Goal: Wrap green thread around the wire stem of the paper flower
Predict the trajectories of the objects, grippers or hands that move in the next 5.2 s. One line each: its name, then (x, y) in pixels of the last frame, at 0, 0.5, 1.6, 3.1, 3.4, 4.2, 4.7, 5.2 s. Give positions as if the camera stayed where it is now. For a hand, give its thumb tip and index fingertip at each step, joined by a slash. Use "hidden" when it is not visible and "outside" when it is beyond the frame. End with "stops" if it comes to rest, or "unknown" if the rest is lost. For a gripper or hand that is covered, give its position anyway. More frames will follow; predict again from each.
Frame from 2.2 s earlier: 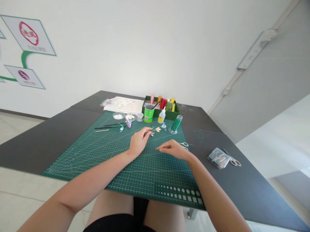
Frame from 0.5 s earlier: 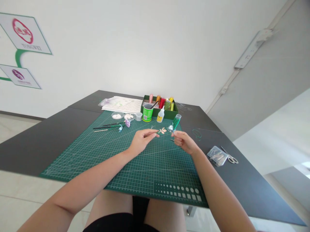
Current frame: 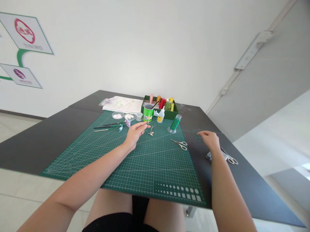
blue and peach paper flower on wire stem: (149, 119) (158, 126) (166, 153) (156, 125) (157, 127) (164, 147) (169, 154) (165, 137)
strand of green thread: (185, 131) (157, 133) (163, 139) (165, 129) (155, 133) (160, 140) (164, 139) (161, 138)
left hand: (148, 125)/(149, 122) (156, 133)/(156, 130) (157, 149)/(159, 151) (154, 131)/(154, 129) (155, 134)/(156, 131) (156, 146)/(158, 147) (160, 150)/(161, 152) (156, 137)/(159, 136)
right hand: (199, 132)/(197, 133) (159, 135)/(158, 127) (169, 131)/(166, 134) (176, 130)/(173, 127) (155, 138)/(153, 131) (166, 136)/(162, 138) (168, 132)/(166, 132) (163, 141)/(163, 142)

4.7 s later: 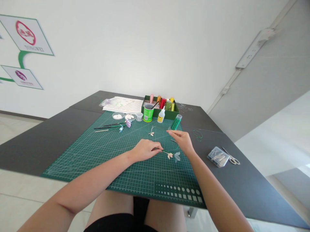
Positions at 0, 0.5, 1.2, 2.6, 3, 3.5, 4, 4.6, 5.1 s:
blue and peach paper flower on wire stem: (170, 155) (165, 137) (156, 127) (162, 141) (170, 155) (170, 152) (172, 155) (166, 136) (145, 118)
strand of green thread: (164, 139) (161, 139) (187, 130) (159, 140) (164, 140) (161, 146) (164, 143) (161, 139) (164, 126)
left hand: (161, 151)/(162, 152) (156, 138)/(160, 136) (151, 131)/(152, 129) (155, 142)/(157, 143) (161, 152)/(163, 154) (162, 154)/(163, 158) (164, 156)/(165, 158) (158, 139)/(160, 136) (144, 123)/(144, 121)
right hand: (169, 132)/(166, 133) (164, 141)/(163, 142) (205, 130)/(205, 133) (163, 139)/(160, 141) (169, 133)/(166, 133) (164, 143)/(161, 143) (167, 135)/(165, 134) (163, 140)/(163, 143) (183, 129)/(179, 130)

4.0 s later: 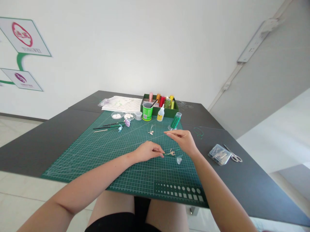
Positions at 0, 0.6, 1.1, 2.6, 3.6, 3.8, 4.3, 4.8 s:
blue and peach paper flower on wire stem: (171, 153) (165, 135) (144, 117) (163, 135) (168, 141) (160, 130) (154, 123) (157, 125)
strand of green thread: (164, 142) (160, 138) (163, 124) (160, 135) (162, 136) (157, 136) (164, 127) (155, 131)
left hand: (163, 155)/(165, 157) (158, 137)/(159, 135) (143, 122)/(142, 120) (157, 137)/(159, 136) (159, 139)/(161, 139) (153, 132)/(155, 130) (150, 127)/(151, 125) (154, 131)/(155, 129)
right hand: (166, 134)/(164, 133) (162, 139)/(162, 141) (182, 127)/(179, 129) (164, 133)/(161, 136) (165, 134)/(164, 136) (162, 139)/(160, 140) (176, 127)/(177, 127) (157, 134)/(153, 131)

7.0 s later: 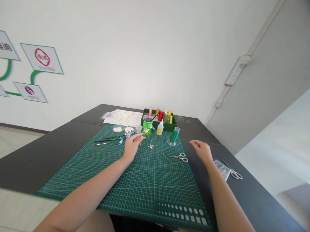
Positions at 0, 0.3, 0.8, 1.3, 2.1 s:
blue and peach paper flower on wire stem: (146, 131) (147, 133) (158, 141) (159, 142) (167, 169)
strand of green thread: (168, 140) (189, 141) (161, 143) (155, 148) (164, 152)
left hand: (143, 137)/(144, 134) (144, 138)/(145, 135) (153, 146)/(154, 144) (153, 147)/(156, 145) (158, 164)/(161, 164)
right hand: (189, 141)/(189, 144) (210, 143)/(208, 141) (171, 144)/(167, 141) (157, 151)/(153, 148) (170, 143)/(166, 144)

